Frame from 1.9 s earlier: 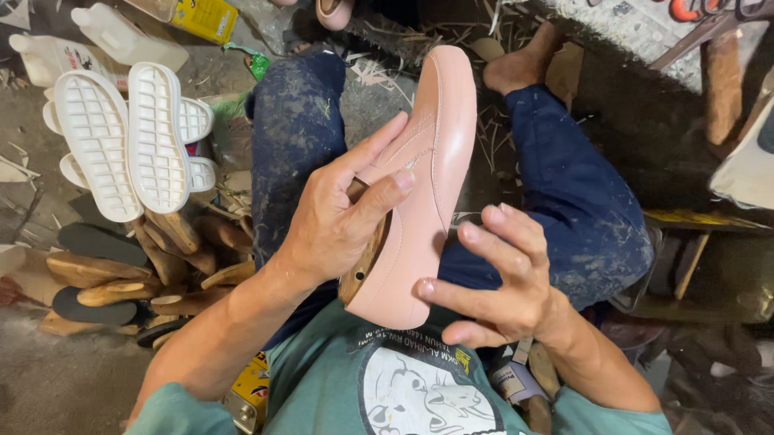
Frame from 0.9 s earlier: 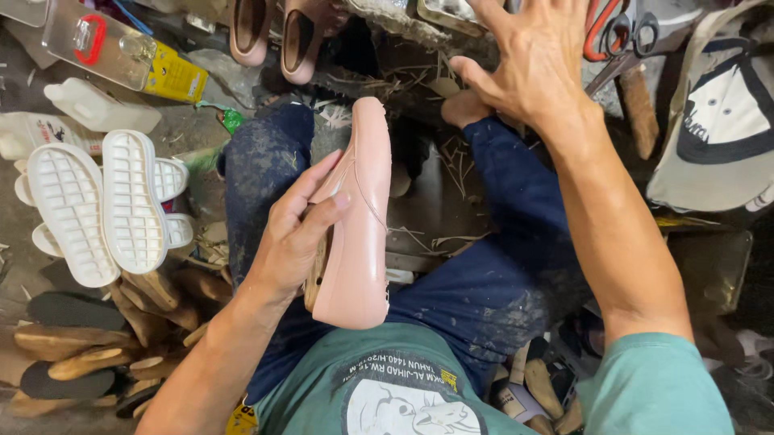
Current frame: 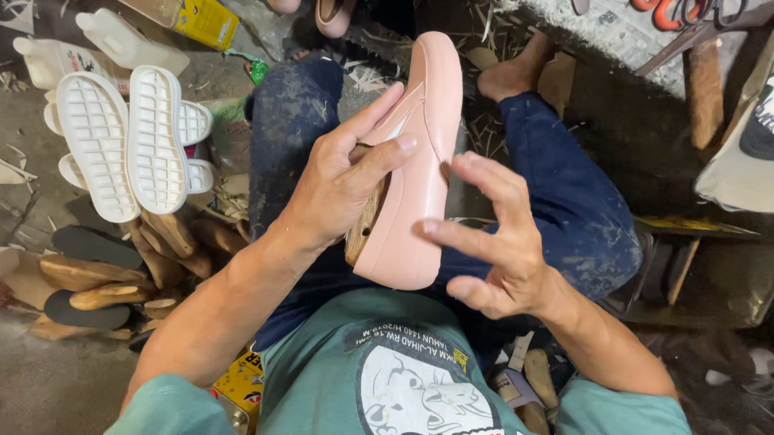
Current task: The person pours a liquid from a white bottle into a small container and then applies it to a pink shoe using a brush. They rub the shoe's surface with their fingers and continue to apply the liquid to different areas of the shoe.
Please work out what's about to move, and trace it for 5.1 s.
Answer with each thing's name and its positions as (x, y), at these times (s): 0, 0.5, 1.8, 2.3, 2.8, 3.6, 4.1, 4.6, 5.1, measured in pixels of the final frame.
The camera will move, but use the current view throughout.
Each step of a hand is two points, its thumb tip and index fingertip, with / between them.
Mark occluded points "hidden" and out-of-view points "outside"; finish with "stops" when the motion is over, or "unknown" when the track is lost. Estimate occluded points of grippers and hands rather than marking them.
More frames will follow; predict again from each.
pink shoe on a wooden last: (415, 167) (408, 200) (406, 208) (408, 209) (410, 212) (413, 219) (404, 210) (411, 202) (374, 177)
left hand: (409, 147)/(400, 94) (402, 169)/(397, 129) (403, 185)/(394, 144) (406, 202)/(397, 145) (409, 213)/(400, 150) (409, 221)/(402, 155) (397, 218)/(386, 149) (368, 209)/(369, 169) (333, 143)/(377, 145)
right hand: (456, 293)/(428, 234) (450, 340)/(431, 287) (456, 352)/(422, 297) (467, 328)/(436, 267) (459, 367)/(425, 311) (461, 309)/(437, 256) (509, 274)/(481, 236) (533, 111)/(552, 62) outside

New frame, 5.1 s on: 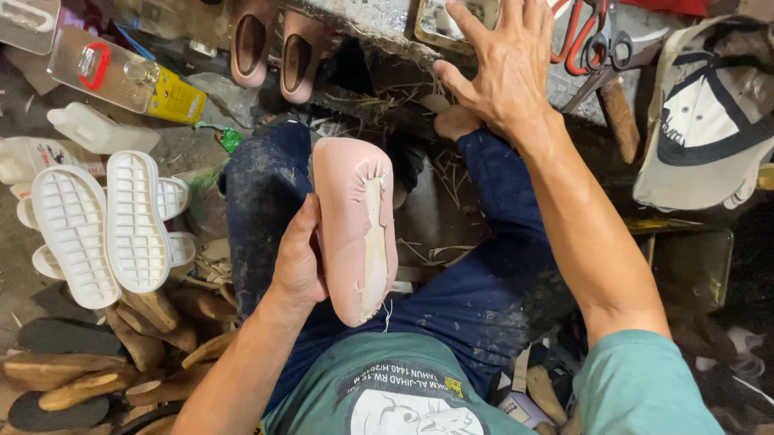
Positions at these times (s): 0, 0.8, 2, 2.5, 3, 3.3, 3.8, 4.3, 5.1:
pink shoe on a wooden last: (354, 227) (376, 241) (374, 244) (345, 224) (342, 219) (355, 210) (379, 237) (374, 240) (349, 219)
left hand: (313, 204)/(353, 198) (353, 279)/(343, 220) (344, 282)/(333, 229) (313, 232)/(318, 214) (311, 195)/(326, 187) (331, 200)/(330, 179) (364, 240)/(354, 203) (349, 221)/(351, 206) (320, 191)/(331, 187)
right hand: (434, 64)/(455, 9) (462, 312)/(435, 259) (441, 315)/(423, 249) (480, 189)/(475, 143) (449, 54)/(465, 13) (470, 112)/(477, 71) (439, 240)/(432, 181) (431, 276)/(410, 232) (475, 51)/(488, 16)

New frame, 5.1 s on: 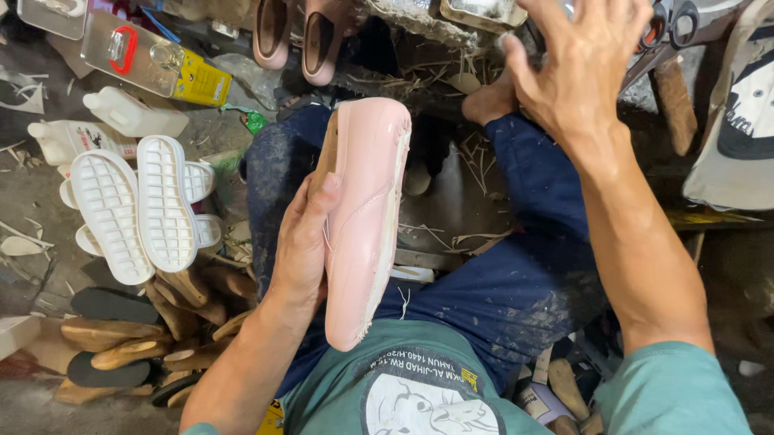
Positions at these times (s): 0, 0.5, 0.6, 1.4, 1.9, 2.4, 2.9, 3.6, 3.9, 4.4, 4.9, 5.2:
pink shoe on a wooden last: (365, 217) (403, 267) (403, 272) (405, 272) (408, 272) (404, 273) (400, 286) (391, 277) (388, 274) (337, 225) (345, 179) (383, 193)
left hand: (336, 188)/(349, 182) (381, 244)/(386, 233) (386, 252)/(389, 234) (389, 266)/(386, 231) (388, 288)/(375, 232) (379, 315)/(364, 246) (372, 333)/(365, 266) (362, 320)/(353, 257) (357, 318)/(351, 253) (290, 234)/(346, 208) (317, 187)/(355, 164) (356, 212)/(391, 196)
right hand: (509, 37)/outside (439, 315)/(425, 260) (449, 309)/(437, 251) (463, 310)/(440, 254) (497, 298)/(469, 231) (521, 323)/(483, 247) (496, 391)/(456, 326) (503, 359)/(451, 297) (492, 330)/(456, 271) (497, 71)/(525, 2) (508, 33)/outside (475, 228)/(468, 164)

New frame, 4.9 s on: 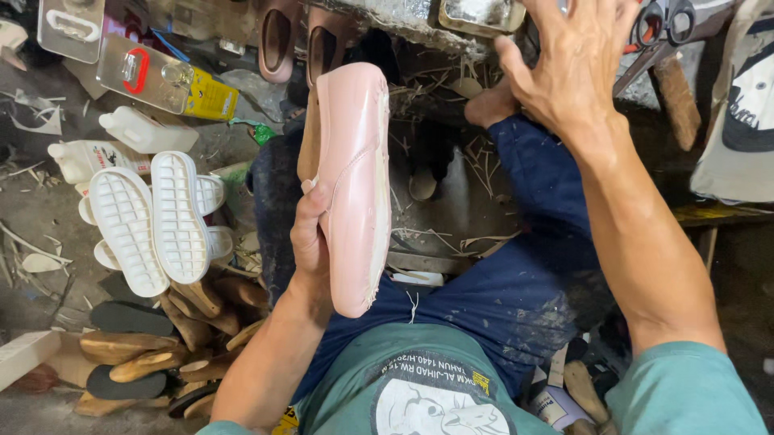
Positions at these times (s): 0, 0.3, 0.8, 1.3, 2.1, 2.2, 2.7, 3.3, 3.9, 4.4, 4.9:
pink shoe on a wooden last: (351, 186) (388, 198) (420, 236) (421, 243) (370, 193) (367, 186) (390, 174) (425, 214) (411, 218) (388, 203) (375, 182)
left hand: (324, 195)/(360, 171) (363, 217)/(396, 201) (390, 265)/(428, 235) (395, 268)/(428, 264) (346, 195)/(374, 168) (344, 187)/(373, 163) (373, 188)/(405, 174) (399, 245)/(381, 267) (393, 232)/(382, 259) (375, 206)/(389, 205) (361, 178)/(366, 186)
right hand: (504, 39)/(521, 6) (479, 229)/(469, 167) (467, 299)/(452, 237) (464, 322)/(439, 262) (476, 55)/outside (471, 49)/outside (486, 229)/(479, 174) (477, 318)/(448, 261) (459, 326)/(435, 266) (478, 318)/(445, 265) (478, 48)/outside

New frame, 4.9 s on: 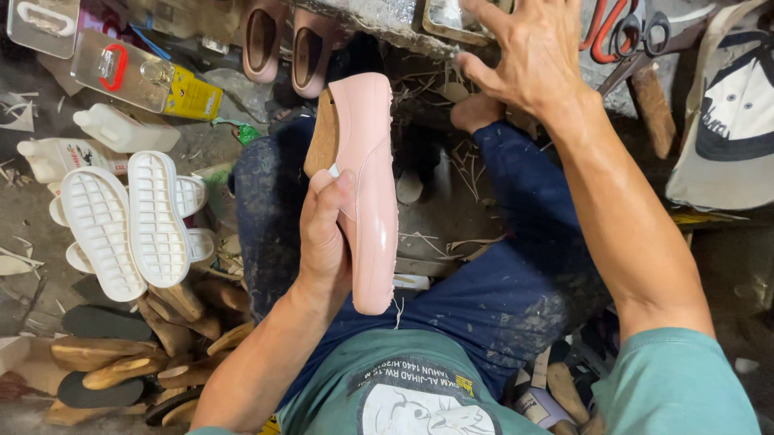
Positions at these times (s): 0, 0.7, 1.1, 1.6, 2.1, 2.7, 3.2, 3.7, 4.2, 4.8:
pink shoe on a wooden last: (362, 188) (393, 198) (404, 228) (392, 228) (393, 229) (399, 233) (371, 218) (363, 197) (389, 211) (395, 234)
left hand: (348, 185)/(353, 192) (387, 195)/(392, 172) (403, 224)/(394, 185) (393, 220)/(376, 182) (395, 227)/(376, 186) (397, 239)/(381, 190) (357, 205)/(361, 214) (346, 170)/(349, 194) (374, 182)/(369, 178) (379, 201)/(380, 208)
right hand: (466, 55)/(477, 8) (458, 333)/(429, 282) (469, 360)/(444, 297) (462, 390)/(430, 342) (469, 348)/(438, 294) (471, 372)/(433, 323) (485, 91)/(511, 23) unknown

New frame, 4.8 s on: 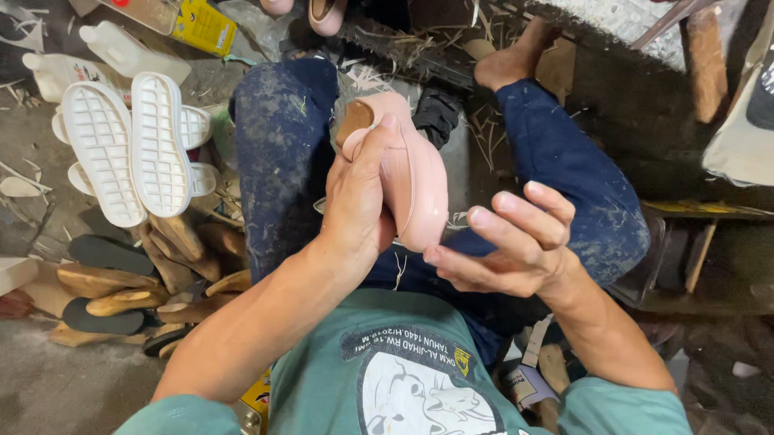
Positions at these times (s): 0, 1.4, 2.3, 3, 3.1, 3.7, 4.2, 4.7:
pink shoe on a wooden last: (402, 169) (396, 192) (391, 191) (393, 202) (393, 209) (398, 224) (323, 157) (375, 129)
left hand: (388, 128)/(389, 140) (380, 149)/(377, 152) (373, 158)/(362, 155) (378, 163)/(375, 162) (376, 164)/(381, 174) (369, 183)/(429, 184) (401, 190)/(376, 154) (349, 122)/(356, 127)
right hand: (447, 283)/(430, 258) (470, 272)/(434, 218) (460, 316)/(425, 263) (452, 280)/(424, 232) (439, 306)/(415, 264) (550, 120)/(568, 83) (485, 130)/(514, 71) outside

